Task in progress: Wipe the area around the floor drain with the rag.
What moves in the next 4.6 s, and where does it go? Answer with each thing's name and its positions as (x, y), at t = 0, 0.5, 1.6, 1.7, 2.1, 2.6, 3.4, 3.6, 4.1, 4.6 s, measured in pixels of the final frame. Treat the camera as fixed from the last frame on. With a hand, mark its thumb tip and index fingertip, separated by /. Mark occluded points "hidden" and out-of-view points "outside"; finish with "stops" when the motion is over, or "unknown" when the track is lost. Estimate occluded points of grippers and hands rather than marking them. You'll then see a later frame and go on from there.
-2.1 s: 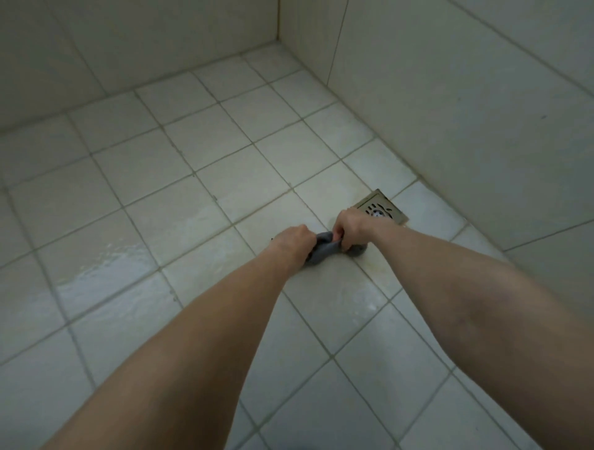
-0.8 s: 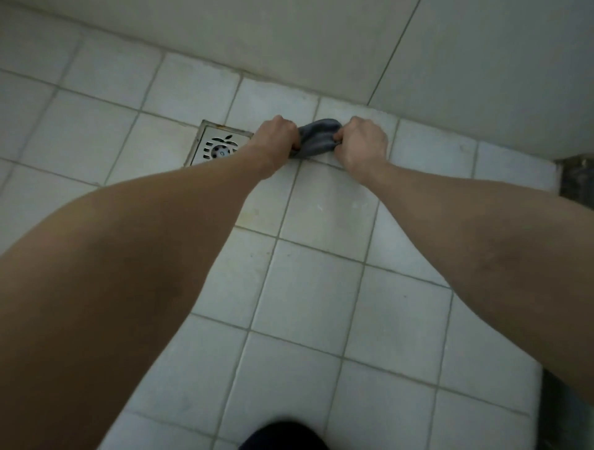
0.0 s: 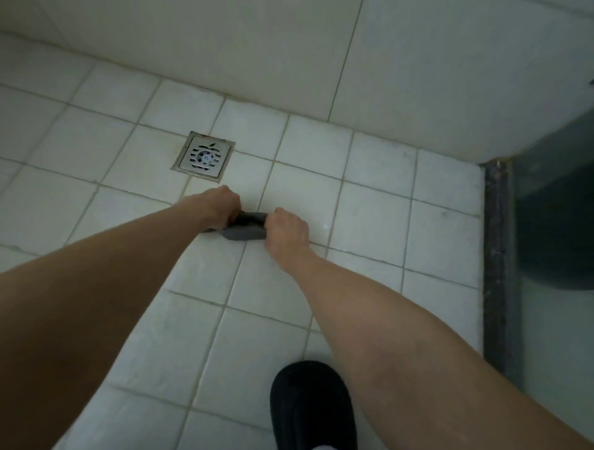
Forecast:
gray rag: (247, 226) (368, 146) (335, 216) (358, 190) (436, 171) (421, 230) (292, 243) (354, 256) (344, 244) (199, 200)
left hand: (222, 219)/(225, 220) (344, 137)/(348, 135) (307, 217)/(313, 213) (334, 189)/(338, 186) (410, 168)/(413, 162) (397, 223)/(402, 222) (266, 236)/(272, 238) (342, 277)/(342, 269) (323, 280)/(331, 258) (172, 217)/(176, 211)
right hand: (274, 224)/(273, 219) (398, 149)/(392, 141) (355, 218)/(357, 214) (380, 199)/(382, 194) (465, 172)/(457, 169) (442, 239)/(450, 240) (317, 249)/(318, 244) (373, 229)/(371, 223) (363, 229)/(354, 231) (221, 178)/(213, 177)

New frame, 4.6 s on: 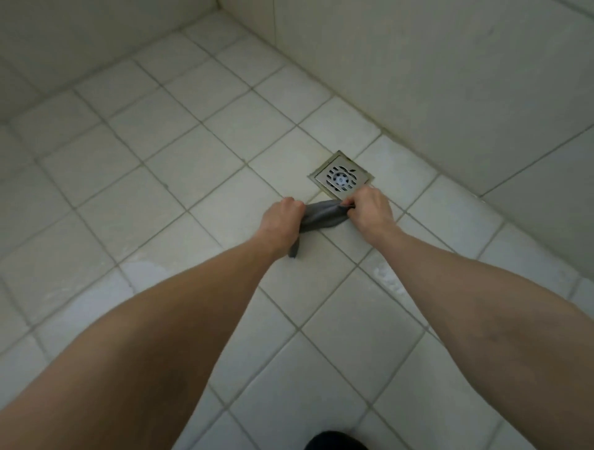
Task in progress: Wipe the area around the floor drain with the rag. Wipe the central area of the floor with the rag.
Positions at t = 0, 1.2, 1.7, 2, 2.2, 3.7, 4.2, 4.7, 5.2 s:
gray rag: (322, 215) (355, 167) (343, 168) (344, 164) (291, 171) outside outside outside outside
left hand: (294, 220)/(298, 216) (241, 138)/(249, 143) (256, 137)/(266, 144) (262, 150)/(270, 154) (279, 164)/(265, 150) outside outside outside outside
right hand: (350, 205)/(342, 199) (345, 147)/(343, 151) (344, 151)/(341, 156) (343, 154)/(337, 157) (287, 145)/(277, 161) outside outside outside outside

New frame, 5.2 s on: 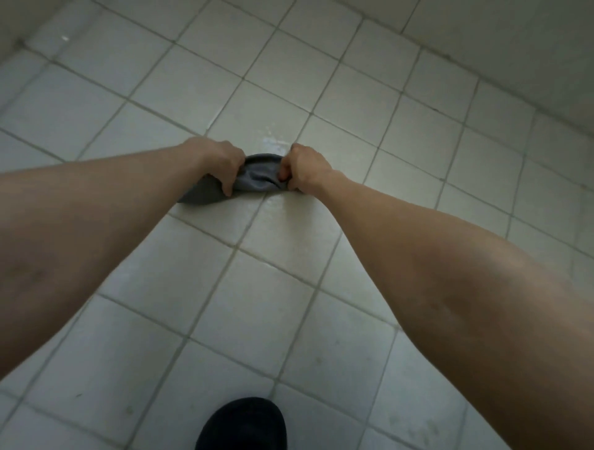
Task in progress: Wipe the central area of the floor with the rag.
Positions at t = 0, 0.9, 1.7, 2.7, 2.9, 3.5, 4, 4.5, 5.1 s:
gray rag: (257, 174) (372, 294) (412, 317) (295, 365) (331, 374) (77, 310) (116, 344) (232, 372) (32, 395)
left hand: (228, 197)/(231, 176) (360, 338)/(342, 314) (400, 343)/(387, 323) (301, 431)/(291, 413) (345, 432)/(340, 416) (22, 357)/(24, 335) (87, 400)/(91, 385) (235, 421)/(237, 406) outside
right hand: (291, 177)/(286, 166) (400, 264)/(390, 249) (431, 276)/(414, 259) (316, 333)/(304, 332) (349, 339)/(333, 339) (128, 277)/(113, 267) (153, 303)/(147, 294) (228, 332)/(227, 318) (81, 365)/(77, 352)

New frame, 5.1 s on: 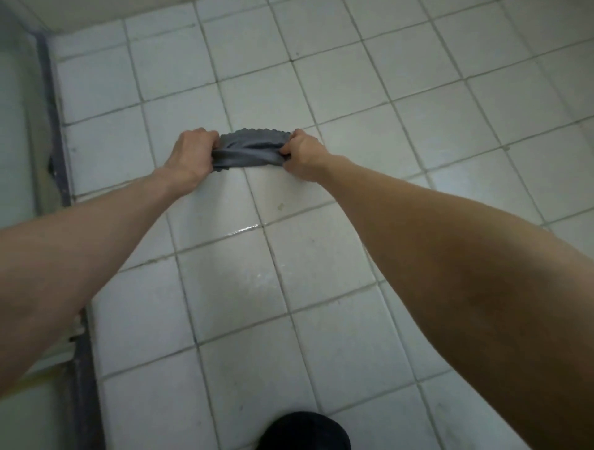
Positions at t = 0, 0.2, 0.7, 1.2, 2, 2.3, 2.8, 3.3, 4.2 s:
gray rag: (251, 149) (258, 180) (289, 271) (255, 146) (274, 273) (346, 279) (238, 316) (187, 362) (520, 428)
left hand: (212, 162)/(211, 151) (212, 192)/(218, 187) (244, 288)/(247, 284) (213, 152)/(217, 141) (251, 315)/(255, 308) (322, 321)/(325, 321) (217, 352)/(217, 343) (169, 409)/(167, 405) outside
right hand: (288, 154)/(283, 149) (293, 188)/(292, 178) (328, 257)/(324, 257) (294, 157)/(286, 140) (287, 238)/(279, 233) (365, 250)/(355, 241) (256, 270)/(245, 266) (195, 314)/(190, 299) (551, 399)/(536, 411)

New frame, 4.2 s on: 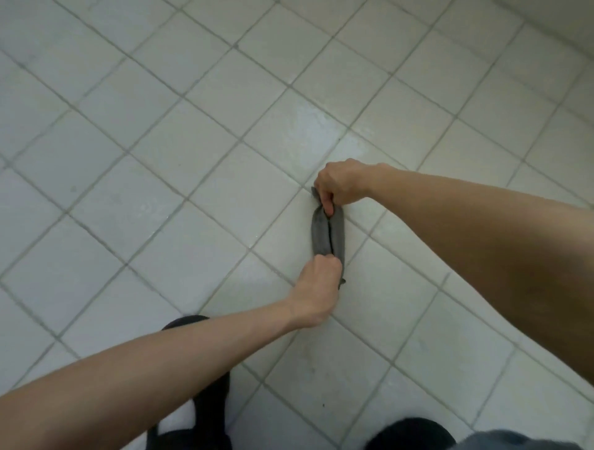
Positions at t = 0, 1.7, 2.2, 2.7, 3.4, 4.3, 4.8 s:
gray rag: (328, 232) (458, 212) (463, 262) (467, 311) (313, 387) (468, 406) (477, 434)
left hand: (328, 271)/(327, 265) (447, 207)/(448, 206) unknown

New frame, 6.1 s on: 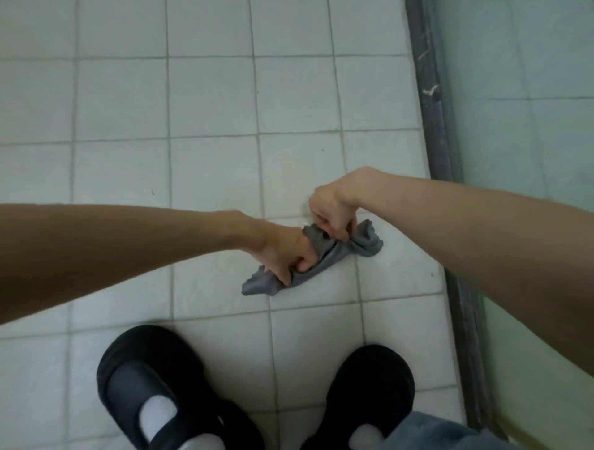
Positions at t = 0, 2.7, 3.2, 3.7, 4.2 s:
gray rag: (320, 254) (232, 72) (191, 34) outside outside
left hand: (286, 281)/(292, 268) (179, 71)/(194, 70) (137, 23)/(153, 16) outside outside
right hand: (347, 239)/(340, 236) (275, 51)/(272, 53) (233, 21)/(236, 19) outside outside

